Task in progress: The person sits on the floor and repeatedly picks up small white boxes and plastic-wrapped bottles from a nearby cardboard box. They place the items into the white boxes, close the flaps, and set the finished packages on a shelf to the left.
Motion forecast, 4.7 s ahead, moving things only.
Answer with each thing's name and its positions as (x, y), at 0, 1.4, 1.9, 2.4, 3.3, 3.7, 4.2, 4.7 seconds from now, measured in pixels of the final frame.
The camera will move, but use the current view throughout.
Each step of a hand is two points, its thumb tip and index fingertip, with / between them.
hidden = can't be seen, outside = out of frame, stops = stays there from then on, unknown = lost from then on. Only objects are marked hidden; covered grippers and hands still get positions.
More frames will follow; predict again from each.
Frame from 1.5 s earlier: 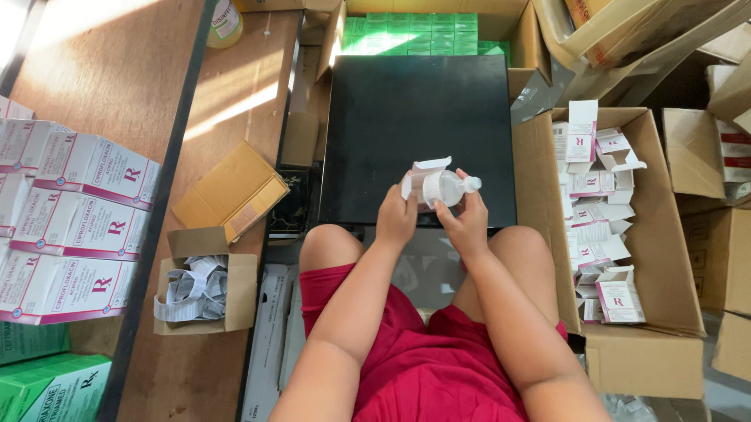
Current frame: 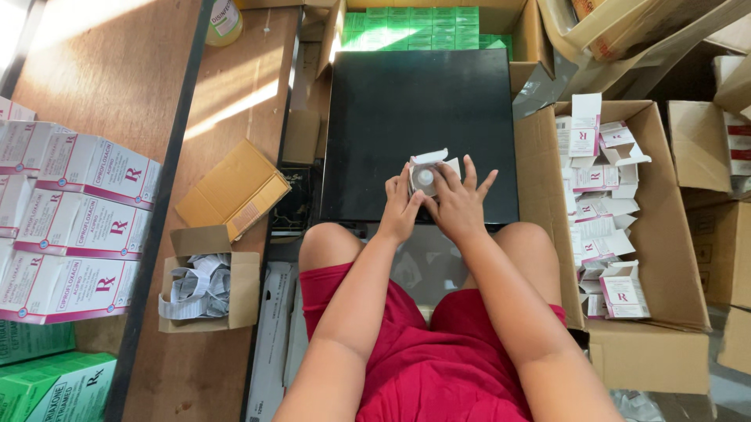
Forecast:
left hand: (421, 194)/(405, 165) (418, 196)/(414, 189) (427, 204)/(422, 191) (426, 202)/(418, 174) (429, 203)/(429, 181) (425, 201)/(417, 182) (424, 199)/(423, 180) (425, 198)/(426, 185)
right hand: (424, 198)/(436, 170) (425, 200)/(435, 179) (427, 202)/(442, 173) (445, 195)/(444, 176) (442, 198)/(442, 167) (436, 199)/(428, 176) (439, 198)/(443, 170) (440, 185)/(446, 171)

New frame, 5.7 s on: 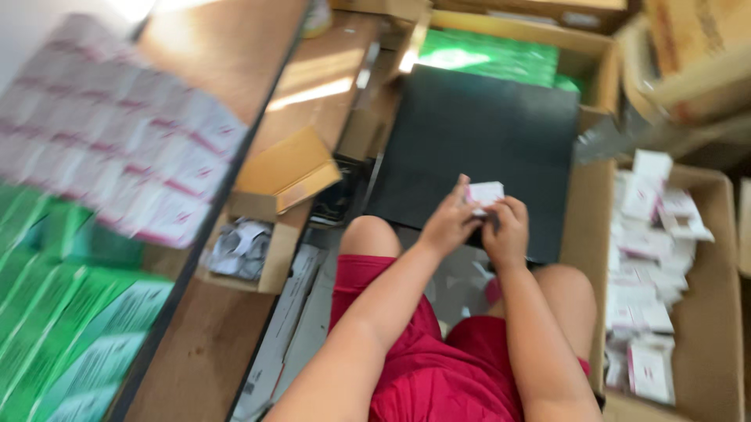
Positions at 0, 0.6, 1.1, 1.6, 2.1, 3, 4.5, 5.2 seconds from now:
white and magenta medicine box: (483, 198) outside (131, 23) hidden hidden hidden hidden hidden
white and magenta medicine box: hidden hidden hidden hidden hidden (660, 296) (660, 296) (640, 298)
clear plastic bottle: hidden hidden hidden hidden hidden hidden (586, 332) (506, 219)
left hand: (478, 221)/(479, 202) (312, 30)/outside (136, 28)/(109, 14) (241, 14)/outside (559, 303)/(576, 295) (584, 376)/(584, 368) (602, 346)/(586, 335) (519, 240)/(511, 217)
right hand: (490, 216)/(489, 207) (495, 220)/(497, 208) (493, 217)/(491, 207) (494, 220)/(492, 211) (593, 336)/(590, 325) outside (585, 304)/(596, 306) (591, 317)/(612, 322)

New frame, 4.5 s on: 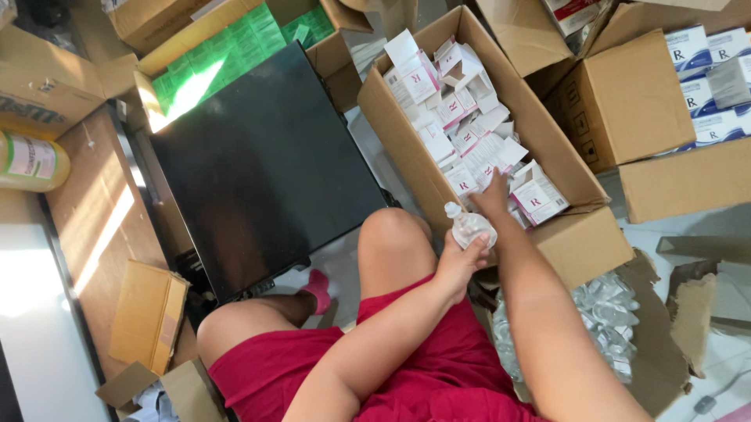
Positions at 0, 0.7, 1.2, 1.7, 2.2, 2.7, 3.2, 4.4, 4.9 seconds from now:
white and magenta medicine box: (487, 162) (476, 173) (487, 167) (435, 178) (244, 290) (192, 303) (215, 296) (224, 288) (182, 316)
clear plastic bottle: (471, 227) (325, 202) (259, 222) (259, 205) stops
left hand: (485, 236)/(473, 229) (347, 214)/(327, 196) (280, 219)/(240, 221) (280, 250)/(224, 239) (311, 272)/(253, 250) (285, 262)/(251, 237) (291, 259)/(278, 231) (279, 250)/(281, 229) (245, 254)/(271, 232)
right hand: (466, 186)/(478, 177) (478, 192)/(498, 180) (464, 184)/(486, 177) (431, 164)/(458, 133) (307, 257)/(306, 210) (316, 230)/(317, 218) (305, 275)/(297, 265) (311, 265)/(309, 256) (288, 275)/(284, 271)

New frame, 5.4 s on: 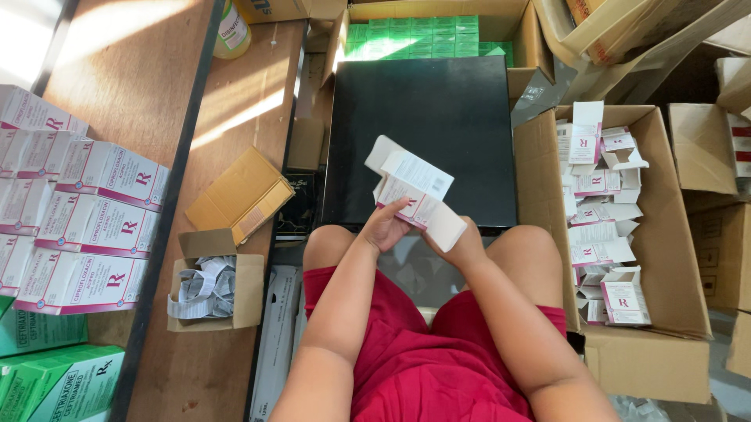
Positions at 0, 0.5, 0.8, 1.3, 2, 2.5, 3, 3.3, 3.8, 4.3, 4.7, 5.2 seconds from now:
white and magenta medicine box: (413, 189) (412, 191) (400, 185) (383, 178) (422, 191) (396, 180) (400, 181) (409, 187) (411, 189) (432, 200) stops
curled paper leaflet: hidden hidden hidden (485, 196) (462, 140) stops
left hand: (403, 198)/(417, 189) (402, 196)/(415, 188) (387, 188)/(402, 178) (382, 189)/(388, 170) (436, 216)/(410, 179) (404, 200)/(402, 179) (392, 194)/(408, 175) (402, 201)/(417, 182) (404, 207)/(420, 185) (430, 219)/(415, 186) (433, 212)/(411, 183) (433, 215)/(431, 194)
right hand: (421, 232)/(424, 216) (424, 226)/(425, 217) (434, 220)/(433, 210) (484, 187)/(477, 193) (450, 194)/(458, 173) (430, 221)/(447, 182) (435, 207)/(443, 190) (444, 205)/(441, 200) (444, 206)/(447, 203) (443, 216)/(448, 179) (430, 207)/(445, 182) (436, 207)/(450, 187)

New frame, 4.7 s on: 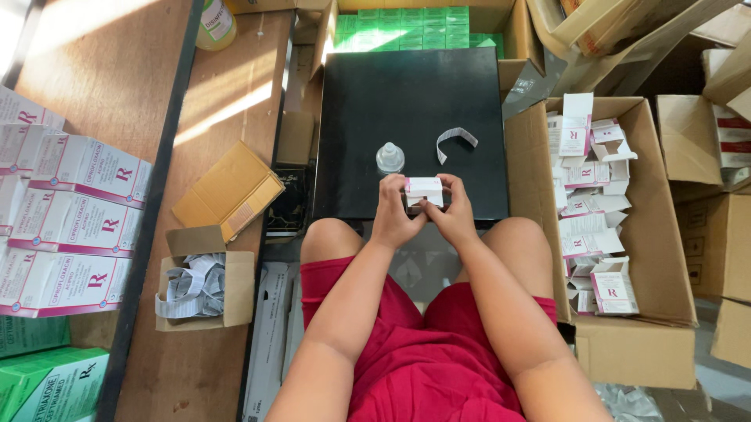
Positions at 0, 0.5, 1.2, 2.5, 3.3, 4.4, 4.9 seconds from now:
clear plastic bottle: (390, 159) (390, 159) (390, 159) (390, 159) (357, 157) (418, 225) (420, 240)
curled paper leaflet: (454, 135) (454, 135) (454, 135) (454, 135) (534, 180) (418, 254) (411, 261)
left hand: (427, 208)/(404, 179) (426, 211)/(425, 190) (428, 210)/(416, 187) (386, 164)/(361, 145) (354, 156)/(354, 144) (409, 230)/(405, 191) (414, 250)/(406, 205)
right hand: (424, 203)/(439, 177) (430, 203)/(444, 182) (450, 194)/(447, 187) (471, 148)/(446, 162) (546, 163)/(561, 156) (443, 206)/(426, 194) (417, 260)/(419, 212)

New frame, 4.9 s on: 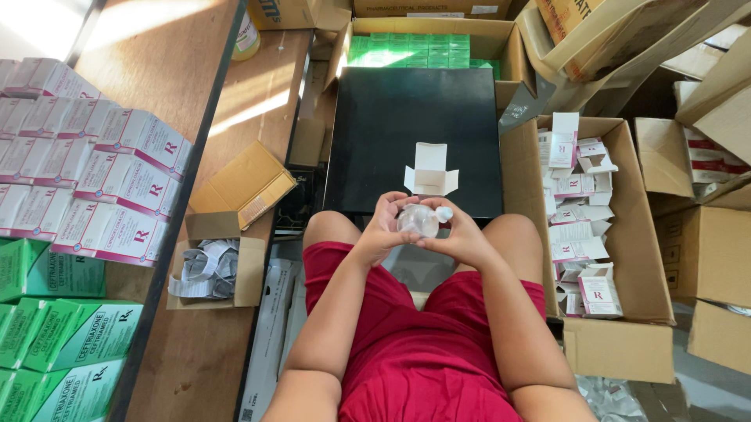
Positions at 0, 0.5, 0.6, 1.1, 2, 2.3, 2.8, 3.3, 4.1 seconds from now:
clear plastic bottle: (421, 220) (464, 174) (458, 166) (433, 185) stops
curled paper leaflet: (414, 223) (451, 170) (447, 158) (421, 179) hidden hidden hidden hidden hidden
left hand: (415, 238)/(408, 199) (414, 200)/(395, 181) (421, 205)/(404, 175) (426, 209)/(415, 175) (429, 216)/(416, 177) (431, 214)/(416, 176) (431, 217)/(413, 176) (432, 221)/(416, 177) (428, 223)/(425, 185)
right hand: (418, 245)/(420, 203) (446, 190)/(466, 165) (443, 181)/(464, 156) (432, 198)/(435, 173) (436, 204)/(433, 175) (434, 208)/(432, 176) (437, 208)/(453, 173) (430, 214)/(437, 178) (424, 207)/(436, 173)

